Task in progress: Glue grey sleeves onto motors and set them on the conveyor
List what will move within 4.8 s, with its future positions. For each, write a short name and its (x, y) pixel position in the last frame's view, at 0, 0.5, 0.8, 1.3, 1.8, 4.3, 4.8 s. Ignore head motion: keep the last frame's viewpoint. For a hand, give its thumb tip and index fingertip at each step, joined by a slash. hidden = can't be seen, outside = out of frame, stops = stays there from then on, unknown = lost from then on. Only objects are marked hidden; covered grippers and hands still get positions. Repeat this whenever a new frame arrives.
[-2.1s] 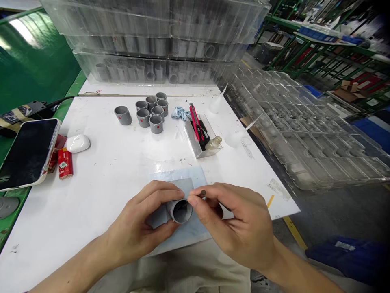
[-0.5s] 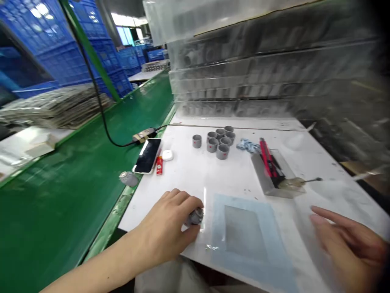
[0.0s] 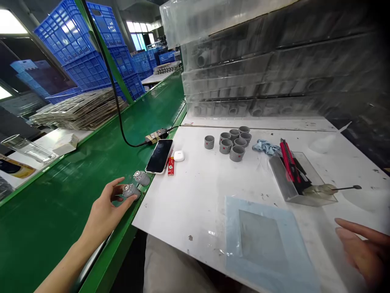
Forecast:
grey sleeve with red mark: (209, 142) (209, 142) (209, 142) (210, 172) (239, 232) (232, 217) (232, 217)
white glue bottle: (372, 198) (372, 198) (372, 198) (372, 198) outside hidden (257, 269)
left hand: (135, 192)/(124, 179) (141, 192)/(130, 173) (207, 161)/(206, 150) (221, 170)/(211, 155) (243, 244)/(232, 227) unknown

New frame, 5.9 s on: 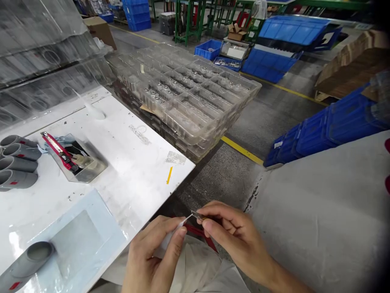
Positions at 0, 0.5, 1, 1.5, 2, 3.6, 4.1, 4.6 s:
white glue bottle: (168, 241) (167, 242) (168, 243) (160, 246) (159, 249) hidden hidden (155, 248)
metal tweezers: (204, 218) (204, 219) (207, 218) (238, 195) (202, 223) (200, 171) (204, 174) (210, 180)
left hand: (186, 228)/(190, 220) (183, 229)/(190, 221) (187, 231)/(192, 224) (180, 232)/(183, 233) (177, 235)/(181, 234) unknown
right hand: (203, 220)/(197, 216) (200, 219)/(195, 222) (204, 217)/(199, 219) (237, 192)/(229, 195) (200, 227)/(195, 223) (200, 172)/(197, 165) (208, 179)/(204, 171) (210, 184)/(207, 177)

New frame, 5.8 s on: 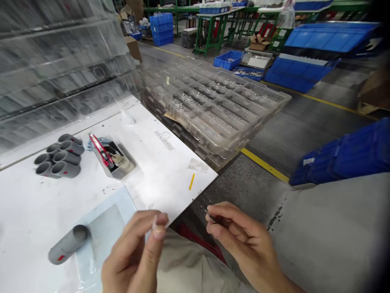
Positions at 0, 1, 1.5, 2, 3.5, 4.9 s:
white glue bottle: (150, 236) (151, 185) stops
metal tweezers: (213, 218) hidden hidden (169, 249) (218, 234) (211, 231)
red utility knife: (102, 152) (102, 152) (101, 151) (247, 131) (243, 241) (242, 241)
right hand: (211, 224)/(208, 212) (107, 131)/(126, 148) (92, 146)/(105, 145) (254, 138)/(239, 147) (243, 247)/(232, 229) (242, 244)/(233, 226)

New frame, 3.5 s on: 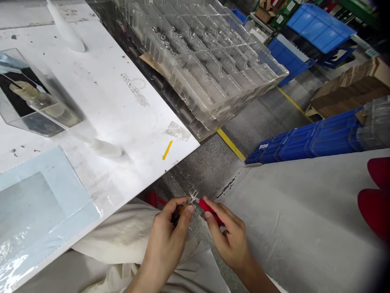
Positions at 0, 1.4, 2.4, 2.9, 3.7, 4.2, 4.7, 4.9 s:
metal tweezers: (187, 205) (181, 203) (185, 211) (191, 210) (185, 209) (187, 215) stops
red utility knife: (209, 210) (208, 210) (205, 213) (222, 205) (203, 213) (208, 202) (210, 215) (205, 218)
left hand: (191, 205)/(191, 201) (183, 200)/(185, 222) (184, 203)/(186, 222) (191, 205)/(193, 224) (186, 202)/(187, 219) (188, 208)/(190, 227) (186, 203)/(190, 219) (185, 205)/(189, 222)
right hand: (208, 215)/(202, 200) (208, 212)/(203, 197) (203, 218)/(196, 203) (220, 205)/(216, 194) (204, 216)/(197, 202) (209, 204)/(204, 192) (208, 219)/(201, 206) (206, 220)/(198, 205)

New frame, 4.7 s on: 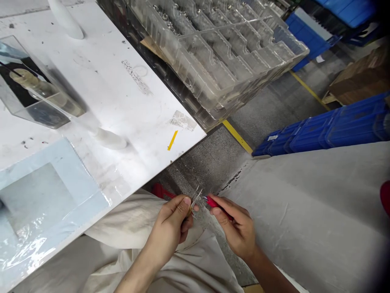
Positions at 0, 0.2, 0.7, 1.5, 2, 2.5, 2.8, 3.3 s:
metal tweezers: (194, 201) (193, 202) (188, 197) (184, 197) stops
red utility knife: (216, 206) (210, 208) (219, 205) (208, 205) (208, 206) (219, 190) (201, 209) (213, 193)
left hand: (192, 194)/(196, 210) (190, 195)/(195, 212) (186, 197)/(189, 209) (183, 203)/(186, 196) (182, 204)/(185, 196) (178, 206)/(183, 200) (178, 202)/(181, 198) (174, 205)/(178, 200)
right hand: (214, 209)/(207, 196) (211, 210)/(203, 195) (219, 210)/(213, 195) (210, 208)/(202, 193) (210, 211)/(202, 195) (218, 193)/(213, 183) (205, 215)/(196, 198) (215, 193)/(203, 193)

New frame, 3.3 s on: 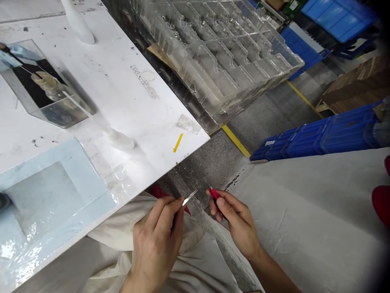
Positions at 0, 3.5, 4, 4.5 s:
metal tweezers: (188, 200) hidden hidden (105, 215)
red utility knife: (216, 196) outside outside (4, 72)
right hand: (219, 196)/(207, 196) outside outside unknown

